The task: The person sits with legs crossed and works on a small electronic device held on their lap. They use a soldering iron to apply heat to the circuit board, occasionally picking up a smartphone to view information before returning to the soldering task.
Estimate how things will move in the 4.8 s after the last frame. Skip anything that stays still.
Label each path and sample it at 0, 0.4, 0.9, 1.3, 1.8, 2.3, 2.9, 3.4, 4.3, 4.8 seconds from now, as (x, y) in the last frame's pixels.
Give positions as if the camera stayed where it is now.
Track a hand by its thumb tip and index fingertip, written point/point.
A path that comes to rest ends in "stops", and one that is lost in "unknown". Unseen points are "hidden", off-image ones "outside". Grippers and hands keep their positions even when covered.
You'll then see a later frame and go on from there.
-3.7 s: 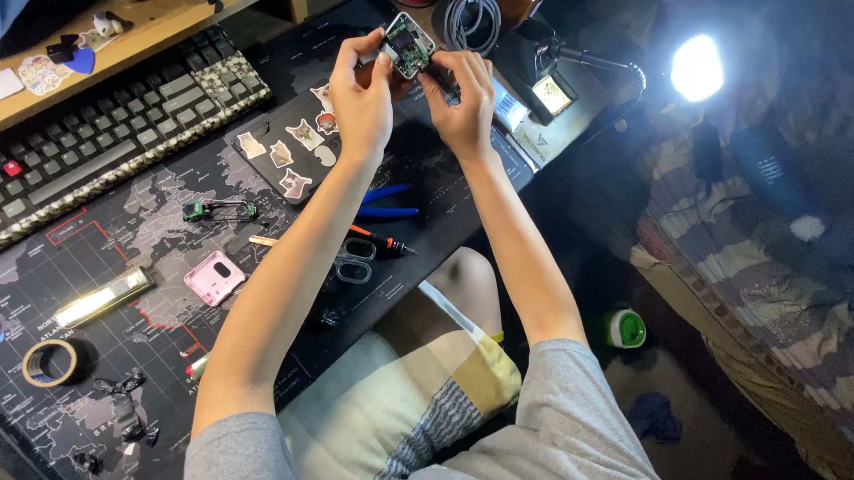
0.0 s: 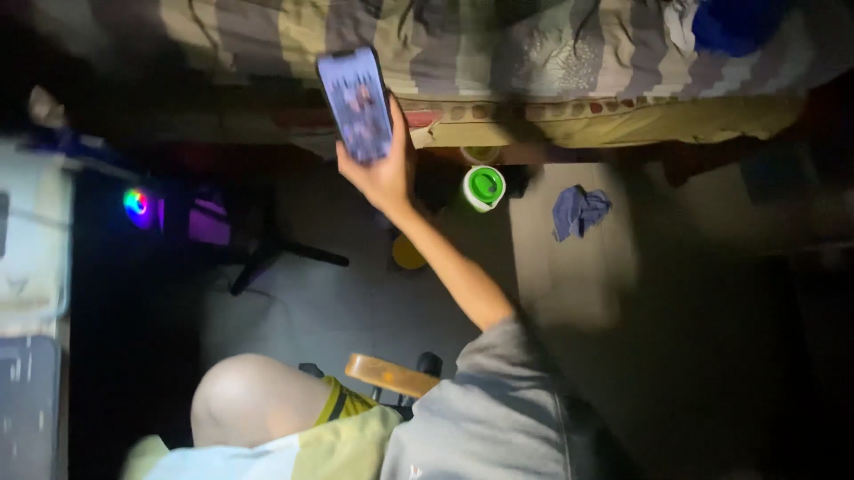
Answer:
smartphone with charging cable: (356, 104) (297, 291) (252, 360) (249, 319) (210, 351) (223, 362) (49, 408) outside outside outside
right hand: (340, 146)/(389, 95) (279, 368)/(337, 279) (236, 455)/(284, 376) (221, 449)/(225, 370) (218, 427)/(206, 371) (239, 428)/(217, 374) outside/(2, 437) outside outside outside

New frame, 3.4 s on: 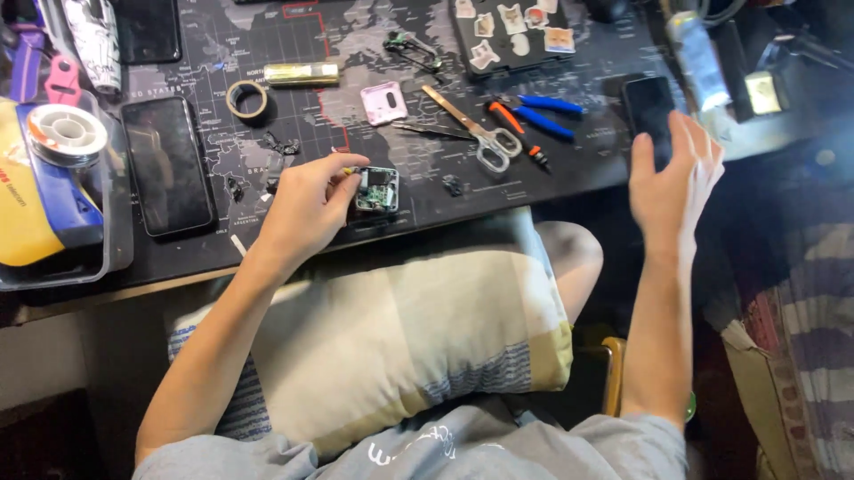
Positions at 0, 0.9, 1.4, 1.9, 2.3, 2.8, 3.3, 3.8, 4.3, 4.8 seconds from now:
small open electronic device with green circuit board: (376, 191) (367, 191) (358, 189) (362, 205) (372, 211) (376, 176) (368, 179) stops
black soldering iron: hidden hidden hidden hidden hidden hidden (454, 122) (434, 116) stops
left hand: (354, 179)/(367, 165) (361, 217)/(345, 199) (344, 206)/(338, 187) (339, 225)/(334, 207) (348, 225)/(343, 207) (361, 198)/(352, 179) (354, 197)/(347, 187) stops
right hand: (642, 138)/(670, 114) (383, 223)/(385, 160) (382, 219)/(383, 160) (502, 172)/(519, 146) (814, 82)/(822, 88) unknown

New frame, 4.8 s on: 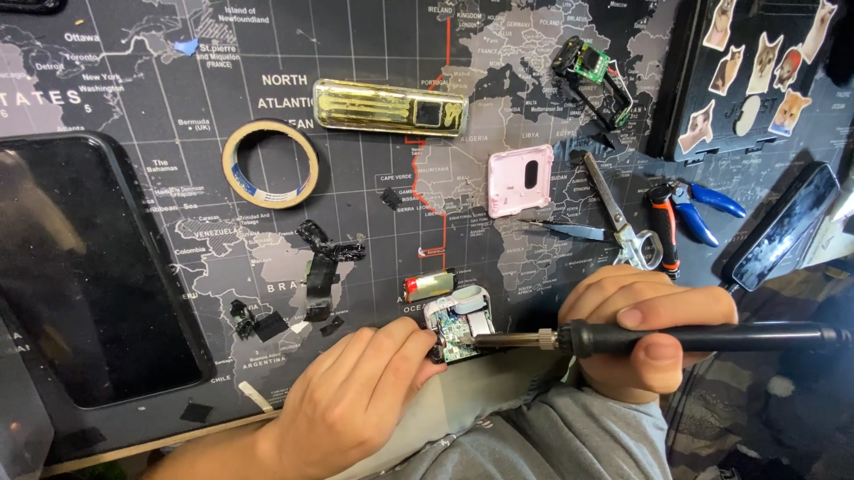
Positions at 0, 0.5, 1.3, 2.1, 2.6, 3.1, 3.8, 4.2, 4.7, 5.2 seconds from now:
small open electronic device with green circuit board: (459, 324) (461, 327) (460, 328) (462, 329) (464, 331) (466, 331) (470, 334) (475, 337) (476, 346) (478, 362)
black soldering iron: (647, 339) (670, 359) (638, 344) (637, 341) (653, 343) (682, 345) (733, 358) (738, 376) (788, 432) (789, 446)
left hand: (443, 367)/(424, 333) (446, 368)/(424, 339) (445, 368)/(424, 339) (443, 369)/(426, 340) (443, 371)/(426, 346) (433, 368)/(422, 356) (435, 375)/(426, 362) (439, 378)/(429, 357) (431, 377)/(418, 361) (422, 384)/(417, 374)
right hand: (659, 332)/(640, 317) (672, 349)/(653, 329) (616, 330)/(603, 321) (613, 327)/(600, 318) (642, 331)/(625, 317) (698, 333)/(668, 304) (746, 339)/(702, 306) (740, 350)/(698, 323) (758, 371)/(703, 330) (748, 369)/(709, 335)

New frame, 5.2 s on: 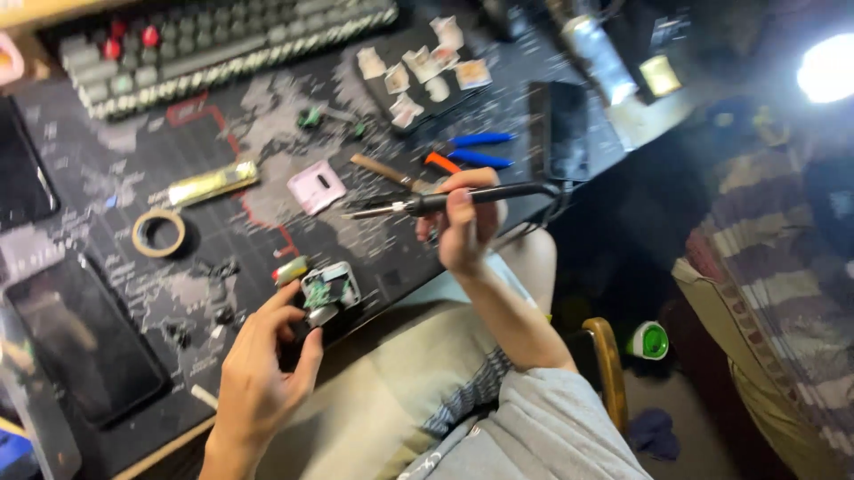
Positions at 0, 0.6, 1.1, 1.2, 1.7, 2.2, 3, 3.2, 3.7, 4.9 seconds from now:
smartphone with charging cable: (559, 131) (559, 131) (559, 131) (559, 131) (559, 131) (566, 126) (584, 191) (595, 172) (602, 171) (576, 176)
black soldering iron: (447, 201) (746, 169) (760, 61) (748, 53) (726, 47) (726, 47) (726, 47) (726, 47) (726, 47) hidden
left hand: (313, 331)/(299, 320) (310, 316)/(294, 304) (305, 319)/(292, 309) (306, 320)/(292, 309) (307, 322)/(285, 310) (373, 394)/(346, 399) (570, 180)/(599, 187) (575, 165)/(605, 167) (579, 157)/(607, 161) (556, 159)/(578, 176)
right hand: (459, 190)/(447, 191) (705, 148)/(693, 143) (742, 43)/(737, 39) (727, 34)/(720, 32) (617, 109)/(627, 91) (545, 166)/(621, 92) (572, 257)/(666, 200) (585, 230)/(664, 179) (694, 157)/(676, 127) (608, 197)/(640, 147)

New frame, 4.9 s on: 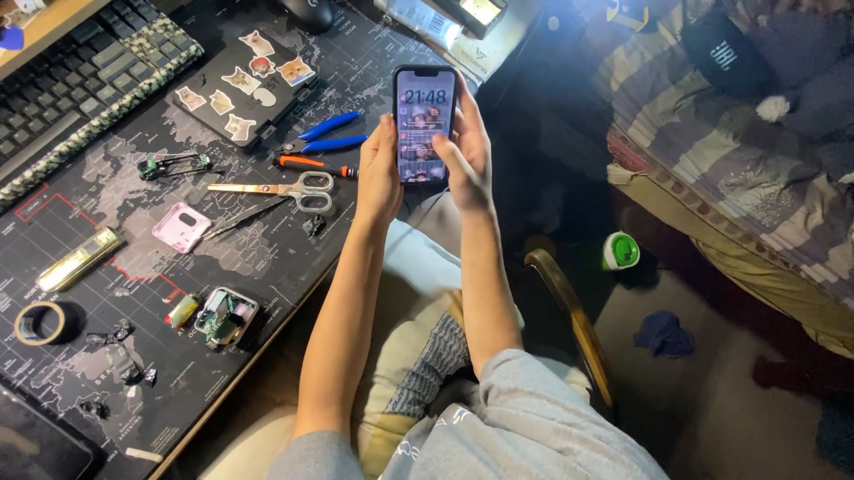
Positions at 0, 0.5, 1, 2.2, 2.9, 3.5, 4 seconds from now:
left hand: (388, 119)/(421, 126) (391, 120)/(422, 120) (408, 130)/(415, 92) (414, 158)/(401, 97) (429, 176)/(405, 102) (427, 164)/(406, 101) (418, 160)/(400, 97)
right hand: (439, 134)/(456, 78) (460, 124)/(458, 87) (462, 129)/(449, 95) (449, 177)/(462, 95) (454, 166)/(463, 99) (449, 153)/(462, 97) (462, 135)/(464, 91)

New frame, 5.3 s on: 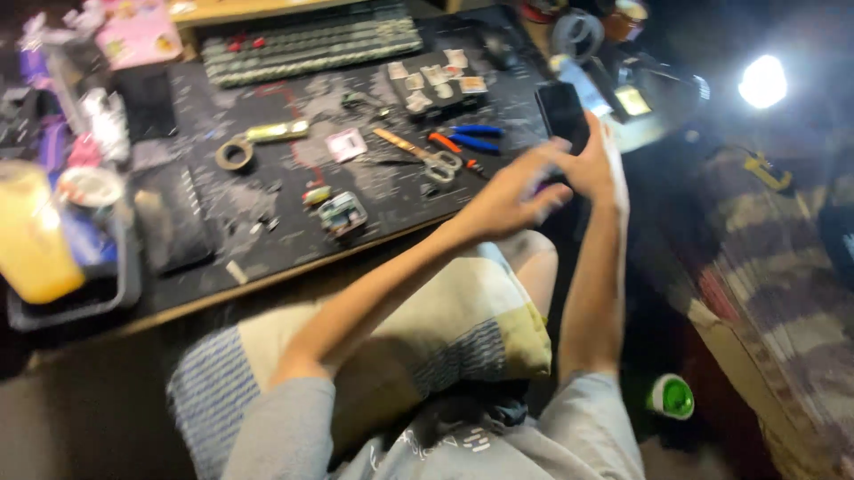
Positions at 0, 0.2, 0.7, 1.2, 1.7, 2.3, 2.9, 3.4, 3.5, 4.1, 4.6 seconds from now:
small open electronic device with green circuit board: (342, 213) (342, 213) (342, 213) (338, 202) (332, 193) (330, 190) (333, 191) (331, 189) (330, 191) stops
left hand: (564, 197)/(562, 162) (520, 242)/(536, 230) (305, 231)/(305, 220) (329, 226)/(321, 213) (321, 219)/(319, 210) (317, 219)/(320, 211) (323, 219)/(322, 212) (316, 206)/(328, 210) (316, 209)/(328, 215) (332, 220)/(328, 230) (334, 217)/(328, 228)
right hand: (546, 152)/(586, 112) (542, 156)/(583, 116) (419, 186)/(419, 174) (352, 219)/(352, 210) (334, 216)/(330, 213) (335, 214)/(330, 213) (343, 216)/(339, 225) (345, 213)/(342, 225) stops

